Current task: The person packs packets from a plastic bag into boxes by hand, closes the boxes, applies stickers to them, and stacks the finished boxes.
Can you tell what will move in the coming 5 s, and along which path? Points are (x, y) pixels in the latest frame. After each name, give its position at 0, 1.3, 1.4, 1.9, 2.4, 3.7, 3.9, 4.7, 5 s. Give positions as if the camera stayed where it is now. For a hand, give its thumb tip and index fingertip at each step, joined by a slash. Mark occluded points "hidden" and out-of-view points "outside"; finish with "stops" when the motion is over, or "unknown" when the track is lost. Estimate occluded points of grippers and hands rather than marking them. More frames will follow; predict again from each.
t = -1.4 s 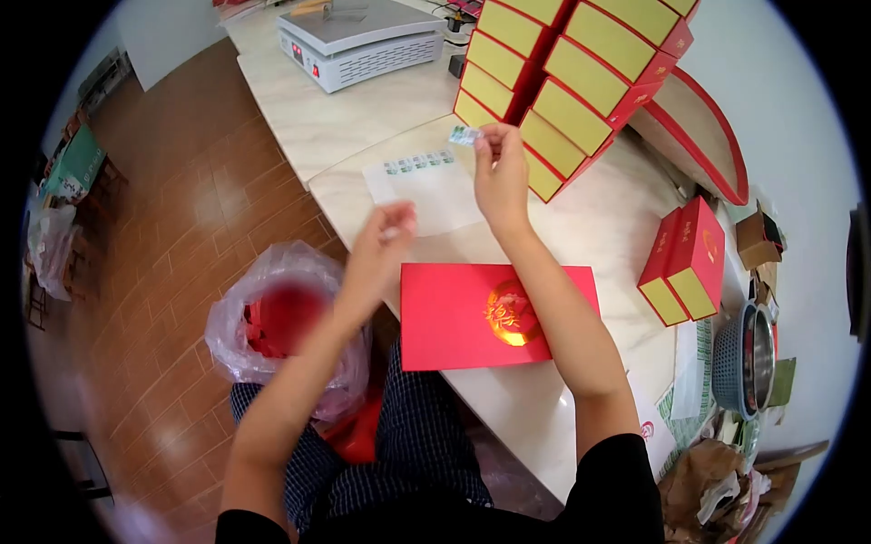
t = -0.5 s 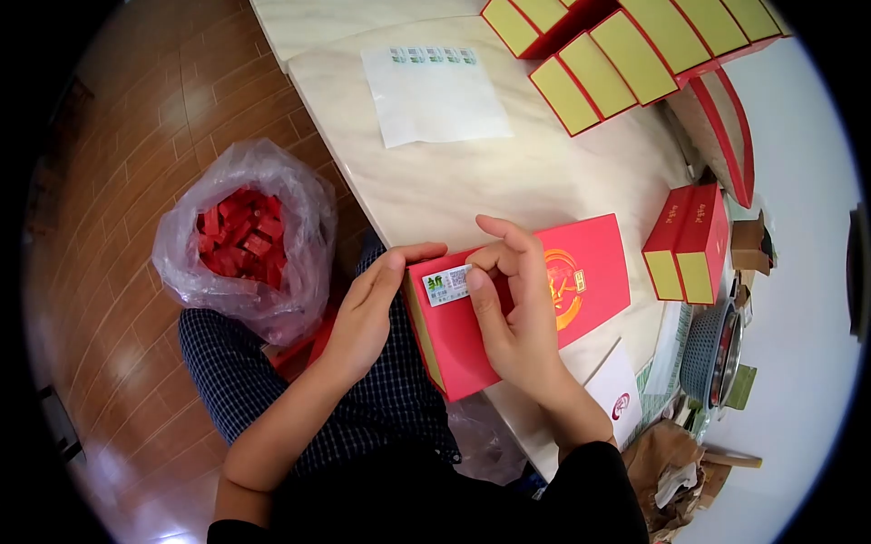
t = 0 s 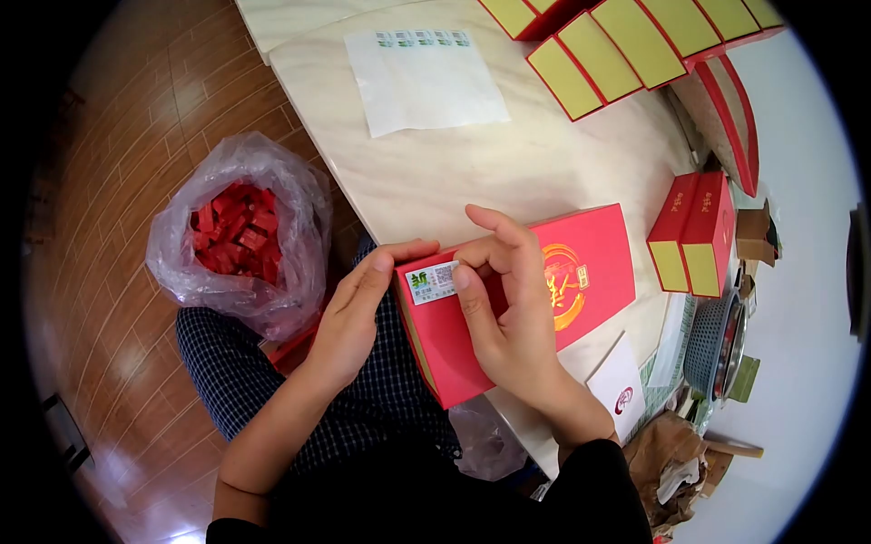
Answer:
red gift box with yellow ends: (517, 299) (523, 296) (521, 298) (520, 301) hidden (525, 301) (528, 300) (518, 303) (540, 332)
left hand: (381, 249)/(428, 248) (419, 297)/(432, 247) (416, 296)/(431, 245) (407, 294)/(429, 242) unknown
right hand: (455, 279)/(469, 215) (458, 280)/(473, 214) (460, 278)/(475, 212) (455, 278)/(473, 211) (459, 277)/(478, 208) (538, 232)/(554, 184) (533, 234)/(537, 190) (444, 385)/(495, 365) (505, 424)/(623, 426)

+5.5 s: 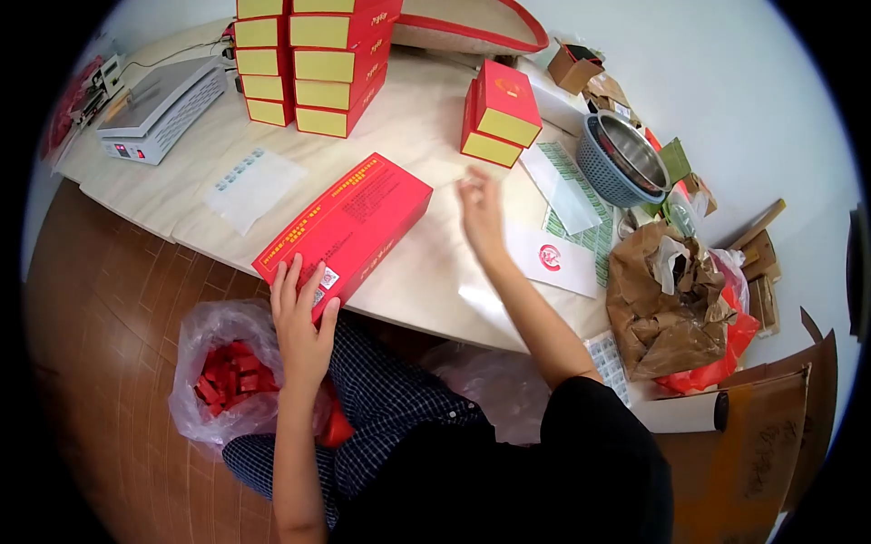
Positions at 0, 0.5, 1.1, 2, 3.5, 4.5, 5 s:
red gift box with yellow ends: (347, 231) (353, 222) (356, 221) (353, 223) (346, 224) (328, 237) (329, 233)
left hand: (335, 300)/(319, 266) (334, 296)/(319, 266) (334, 291)/(318, 270) (335, 293)/(319, 272) (334, 294)/(319, 273) (335, 298)/(317, 284) (336, 300)/(319, 282)
right hand: (465, 177)/(467, 170) (567, 178)/(583, 175) (566, 177)/(575, 173) (568, 172)/(573, 166) (569, 170)/(574, 169) (340, 248)/(355, 246) (342, 253)/(354, 248)

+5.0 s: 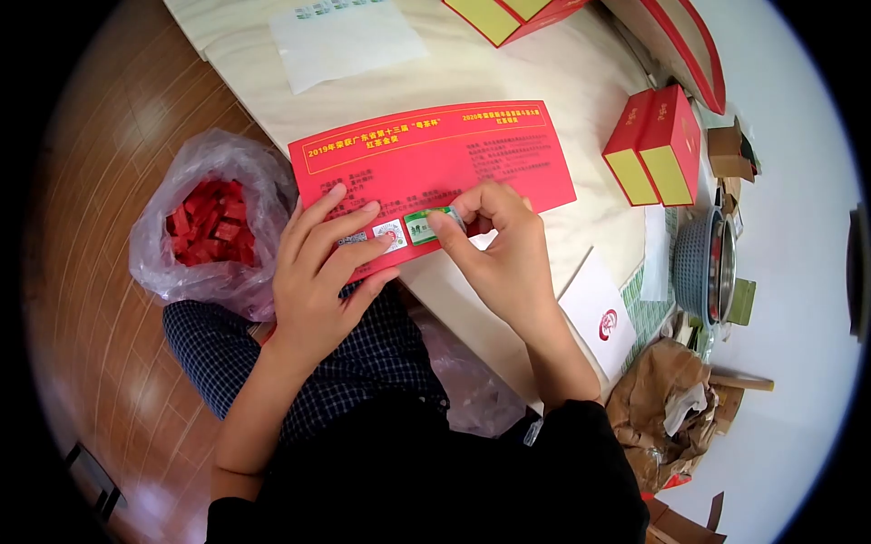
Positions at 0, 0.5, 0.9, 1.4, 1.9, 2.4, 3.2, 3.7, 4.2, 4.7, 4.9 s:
red gift box with yellow ends: (430, 177) (432, 177) (435, 176) (435, 175) (436, 175) (434, 171) (461, 200) (534, 232) hidden hidden hidden
green and white label sticker: (433, 224) (432, 224) (432, 225) (431, 225) (431, 224) (443, 219) (467, 241) (587, 286) hidden hidden hidden
left hand: (387, 274)/(378, 242) (388, 273)/(382, 241) (385, 272)/(388, 237) (377, 278)/(407, 238) (374, 279)/(410, 235) (418, 290)/(440, 217) (354, 202)/(354, 173) (441, 340)/(447, 247) (448, 217)/(453, 169) stops
right hand: (434, 221)/(457, 226) (434, 221)/(456, 227) (434, 223)/(456, 227) (435, 224)/(456, 228) (432, 222)/(455, 222) (519, 168)/(531, 171) (499, 272)/(507, 236) (576, 341)/(561, 276) unknown

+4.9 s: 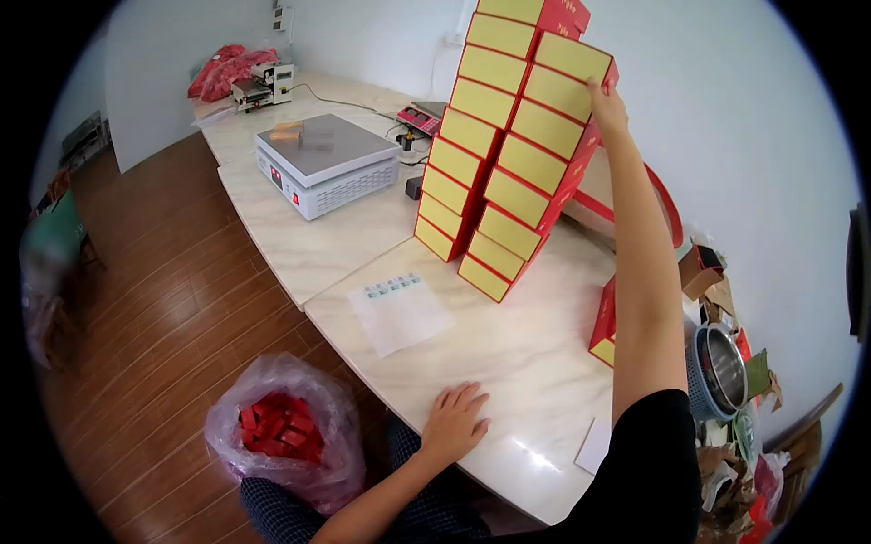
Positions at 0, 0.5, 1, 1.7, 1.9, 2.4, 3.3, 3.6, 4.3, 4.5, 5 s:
red gift box with yellow ends: (634, 312) (637, 308) (572, 353) (497, 421) (512, 425) (494, 391) (279, 380) stops
left hand: (486, 421)/(484, 396) (485, 415)/(486, 393) (452, 406)/(437, 381) (420, 433)/(410, 419) (435, 417)/(428, 390) (469, 314)/(427, 278) (237, 517)/(230, 511) (242, 465)/(218, 460) (235, 427)/(232, 425) stops
right hand: (593, 77)/(610, 81) (627, 287)/(646, 286) (568, 380)/(588, 325) (578, 396)/(574, 378) (569, 412)/(568, 387) (565, 417)/(565, 377) (352, 469)/(341, 456) (300, 448)/(295, 430) (302, 463)/(293, 452) (316, 453)/(295, 440) (284, 438)/(286, 427)

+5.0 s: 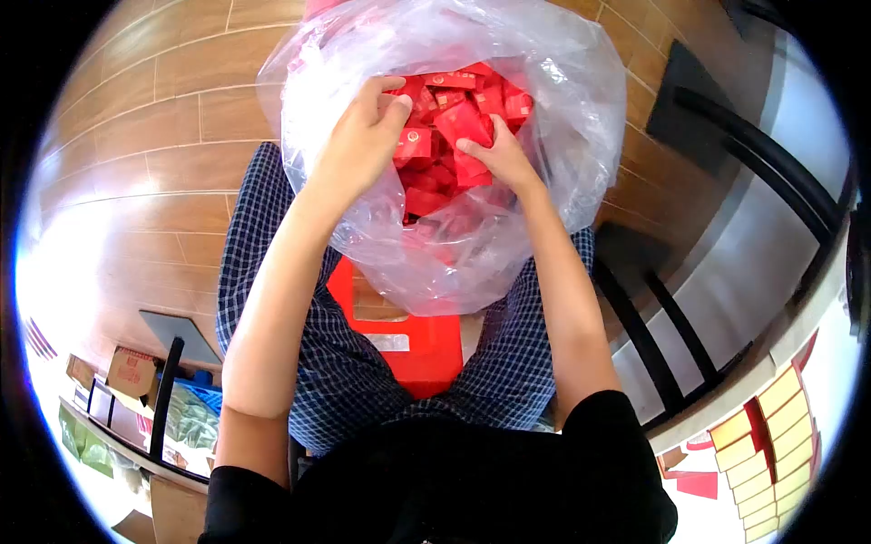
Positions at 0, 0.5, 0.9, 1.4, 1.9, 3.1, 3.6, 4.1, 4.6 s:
bunch of red packets: (465, 139) (458, 155) (484, 187) (441, 146) (406, 127) (515, 406) (444, 503) (475, 511) (453, 504)
left hand: (406, 97)/(400, 84) (448, 91)/(457, 82) (495, 130)/(464, 117) (480, 92)/(454, 91) (437, 83)/(414, 82) (548, 392)/(550, 302) (445, 486)/(459, 445) (492, 506)/(496, 468) (457, 492)/(464, 467)
right hand: (458, 149)/(473, 123) (461, 205)/(470, 150) (507, 192)/(500, 170) (488, 142)/(497, 126) (479, 171)/(481, 158) (590, 334)/(573, 308) (488, 481)/(517, 456) (520, 478)/(529, 469) (476, 488)/(473, 481)

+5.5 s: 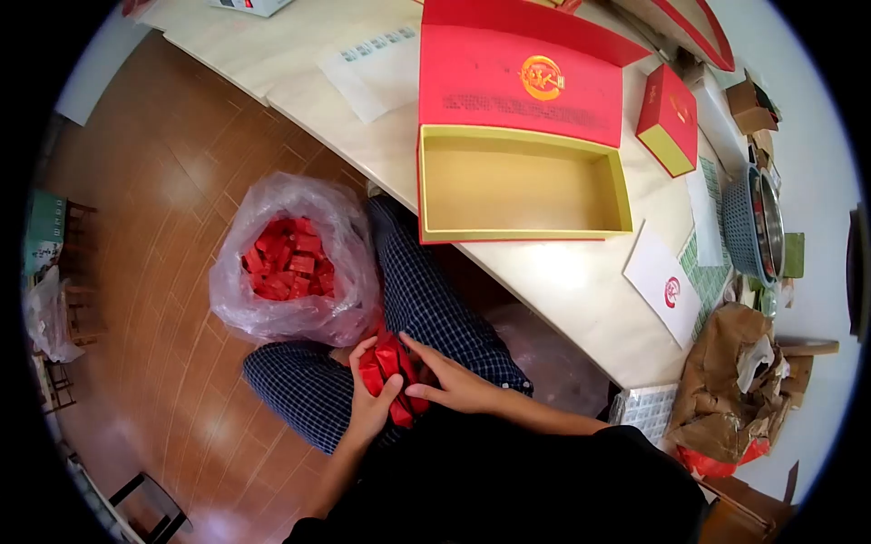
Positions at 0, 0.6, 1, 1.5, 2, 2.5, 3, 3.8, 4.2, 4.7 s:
bunch of red packets: (393, 377) (505, 147) (473, 189) (471, 192) (442, 187) (330, 230) hidden hidden hidden hidden
bunch of red packets: hidden hidden hidden hidden hidden hidden hidden (240, 302) (241, 304) (251, 288)
left hand: (400, 374)/(372, 336) (523, 125)/(484, 86) (455, 130)/(443, 134) (458, 146)/(444, 114) (466, 214)/(421, 168) (246, 268)/(242, 261) (213, 309)/(224, 313) (237, 291)/(240, 294) (235, 293)/(240, 295) (237, 277)/(245, 280)
right hand: (407, 392)/(405, 328) (517, 122)/(520, 75) (473, 148)/(474, 141) (479, 154)/(496, 151) (472, 185)/(481, 162) (277, 258)/(271, 253) (276, 277)/(265, 266) (270, 276)/(273, 277) (281, 274)/(281, 272) (246, 280)/(245, 276)

